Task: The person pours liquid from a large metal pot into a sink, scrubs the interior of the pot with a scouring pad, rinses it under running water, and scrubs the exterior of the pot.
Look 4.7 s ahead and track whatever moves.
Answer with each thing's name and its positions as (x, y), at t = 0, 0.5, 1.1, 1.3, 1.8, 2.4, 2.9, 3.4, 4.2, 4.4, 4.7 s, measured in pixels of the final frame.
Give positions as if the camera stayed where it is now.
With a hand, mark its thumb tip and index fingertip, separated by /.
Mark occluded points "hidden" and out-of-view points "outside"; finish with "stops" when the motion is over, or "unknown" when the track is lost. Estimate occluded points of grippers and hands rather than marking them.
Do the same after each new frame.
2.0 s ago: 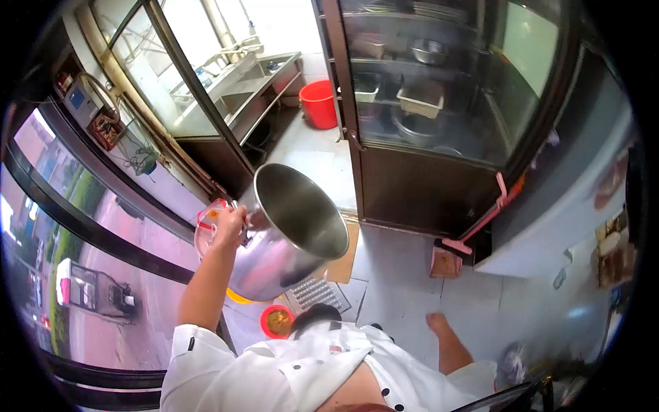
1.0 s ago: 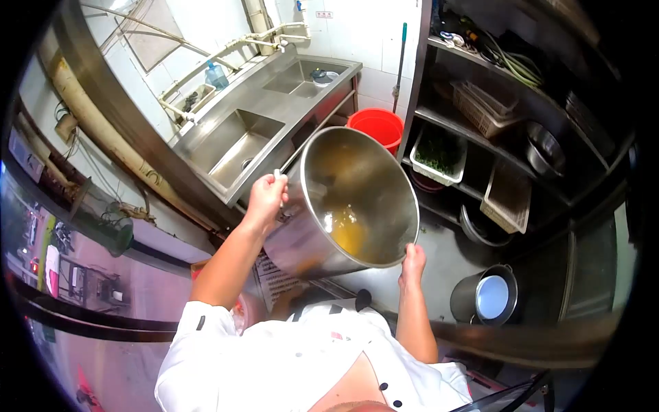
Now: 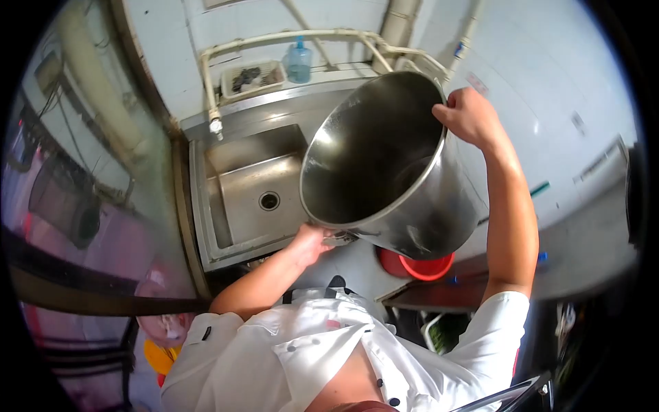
large steel stockpot: (389, 167) (348, 137) (320, 147) (321, 150) (314, 154) (293, 166) (292, 166) (291, 167) (292, 166) (294, 162) (312, 152)
left hand: (327, 221)/(329, 223) (318, 200)/(321, 199) (303, 203)/(305, 199) (302, 204)/(303, 204) (295, 208)/(291, 212) (294, 221)/(290, 225) (294, 221)/(290, 226) (293, 219)/(289, 224) stops
right hand: (442, 111)/(457, 120) (334, 66)/(349, 66) (270, 82)/(284, 79) (266, 84)/(279, 80) (249, 91)/(258, 87) (222, 116)/(228, 113) (221, 117)/(227, 113) (219, 119)/(227, 113) (221, 116)/(228, 111) (224, 115)/(230, 112) (246, 94)/(255, 88)

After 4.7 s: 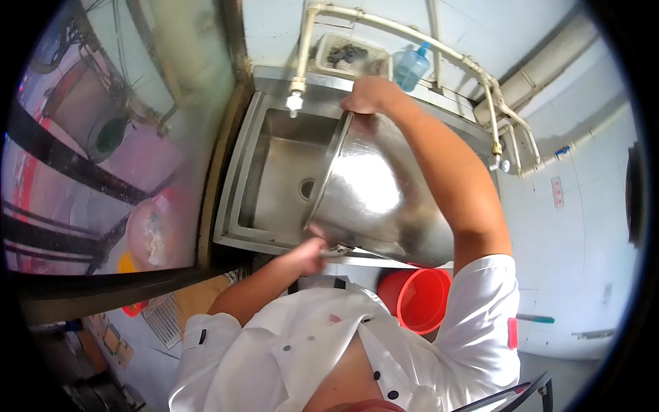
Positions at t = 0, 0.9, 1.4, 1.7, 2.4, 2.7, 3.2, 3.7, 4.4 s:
large steel stockpot: (379, 187) (385, 163) (351, 178) (326, 173) (314, 177) stops
gray scouring pad: (348, 55) (348, 55) (348, 55) (348, 55) (348, 55) (348, 55) (355, 61) (353, 44) (399, 58)
left hand: (326, 244)/(323, 248) (313, 178)/(309, 170) (288, 178)/(282, 168) (263, 173)/(259, 167) (255, 191)/(251, 187) (315, 157)/(315, 146) (363, 67)/(365, 54) (382, 41)/(375, 43) (408, 47)/(415, 52)
right hand: (347, 105)/(359, 99) (453, 224)/(455, 233) (395, 228)/(399, 236) (377, 209)/(382, 219) (369, 62)/(361, 48) (367, 60)/(365, 59) (426, 82)/(425, 77) (440, 55)/(441, 48) (425, 42)/(421, 45)

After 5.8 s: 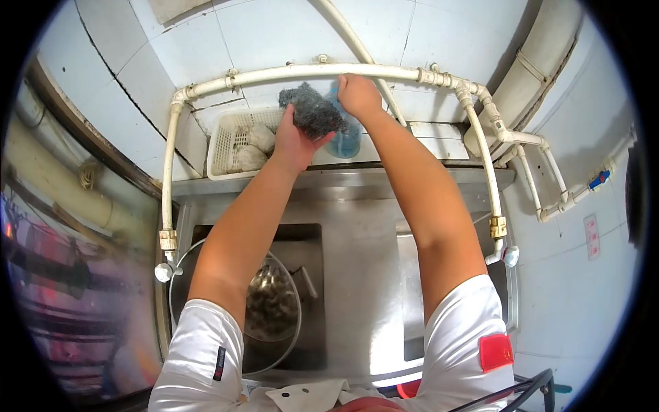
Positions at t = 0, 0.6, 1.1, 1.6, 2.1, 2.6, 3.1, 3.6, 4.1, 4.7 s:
gray scouring pad: (312, 111) (303, 112) (214, 266) (209, 320) (209, 351) (276, 358) (187, 279) (281, 308) (178, 278) (264, 364)
left hand: (291, 105)/(314, 103) (282, 108)/(309, 104) (193, 250)/(223, 249) (228, 349)/(227, 343) (210, 356)/(216, 348) (271, 367)/(277, 352) (182, 289)/(188, 277) (276, 309)/(284, 298) (184, 305)/(184, 292) (263, 361)/(268, 352)
right hand: (341, 76)/(344, 84) (345, 78)/(348, 86) (355, 250)/(351, 242) (355, 320)/(367, 309) (351, 318)/(365, 304) (352, 318)/(364, 304) unknown

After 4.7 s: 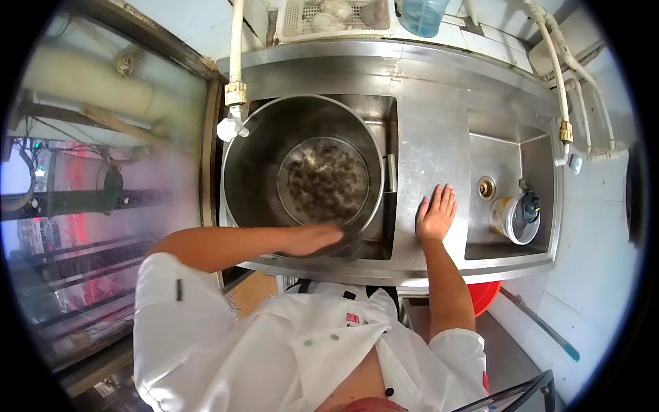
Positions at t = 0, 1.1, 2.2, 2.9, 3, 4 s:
large steel stockpot: (304, 173) (304, 173) (314, 182) (307, 182) (302, 181) (297, 187)
gray scouring pad: (343, 240) (292, 114) (370, 137) (385, 194) (384, 158) (234, 170)
left hand: (341, 236)/(340, 231) (298, 110)/(305, 104) (361, 127)/(365, 128) (383, 180)/(384, 183) (377, 152)/(383, 165) (235, 206)/(234, 190)
right hand: (428, 200)/(442, 186) (428, 199)/(442, 186) (407, 157)/(401, 174) (399, 160)/(394, 173) (396, 160)/(388, 171) (386, 161)/(385, 167)

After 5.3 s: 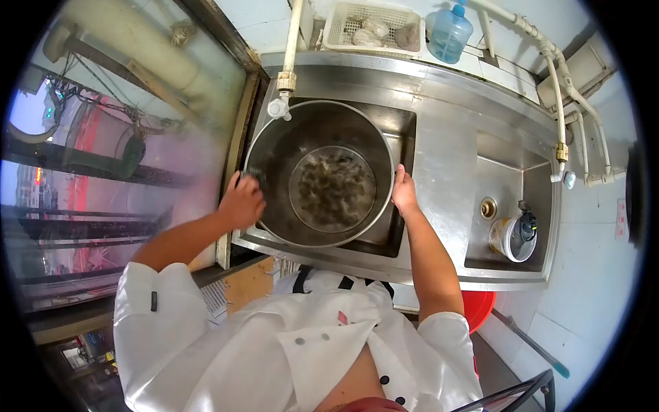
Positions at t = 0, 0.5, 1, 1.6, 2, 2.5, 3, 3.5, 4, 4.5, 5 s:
gray scouring pad: (252, 179) (317, 109) (263, 154) (383, 154) (276, 135) (257, 185) (352, 118) (395, 183) (272, 134) (288, 221) (336, 236)
left hand: (263, 206)/(257, 197) (310, 114)/(310, 103) (259, 162)/(247, 144) (382, 147)/(400, 137) (267, 149)/(259, 125) (258, 196)/(241, 172) (350, 122)/(369, 103) (390, 196)/(411, 195) (268, 146)/(265, 127) (290, 233)/(273, 221) (330, 247)/(322, 234)
right hand: (400, 165)/(393, 179) (402, 164)/(396, 175) (400, 167)/(397, 179) (401, 166)/(397, 178) (400, 165)/(397, 179) (402, 172)/(396, 185) (401, 173)/(396, 186) (403, 180)/(388, 189) stops

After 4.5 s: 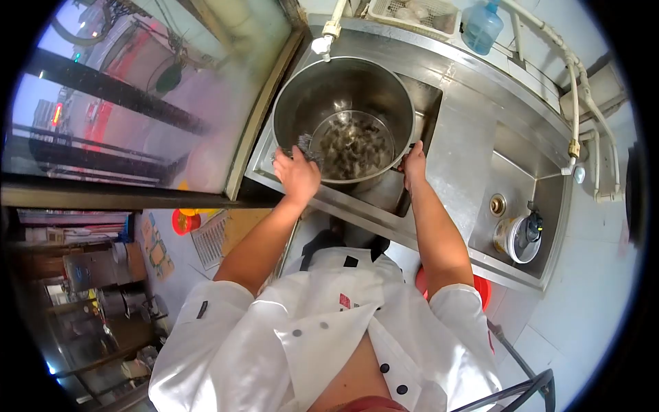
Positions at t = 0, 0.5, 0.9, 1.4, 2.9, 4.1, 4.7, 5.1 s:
gray scouring pad: (308, 150) (352, 171) (289, 157) (298, 167) (390, 170) (377, 171) (313, 169) (297, 106)
left hand: (308, 162)/(294, 147) (345, 179)/(338, 168) (282, 160)/(300, 147) (296, 174)/(303, 161) (386, 176)/(385, 163) (390, 163)/(387, 168) (328, 168)/(341, 157) (294, 127)/(306, 116)

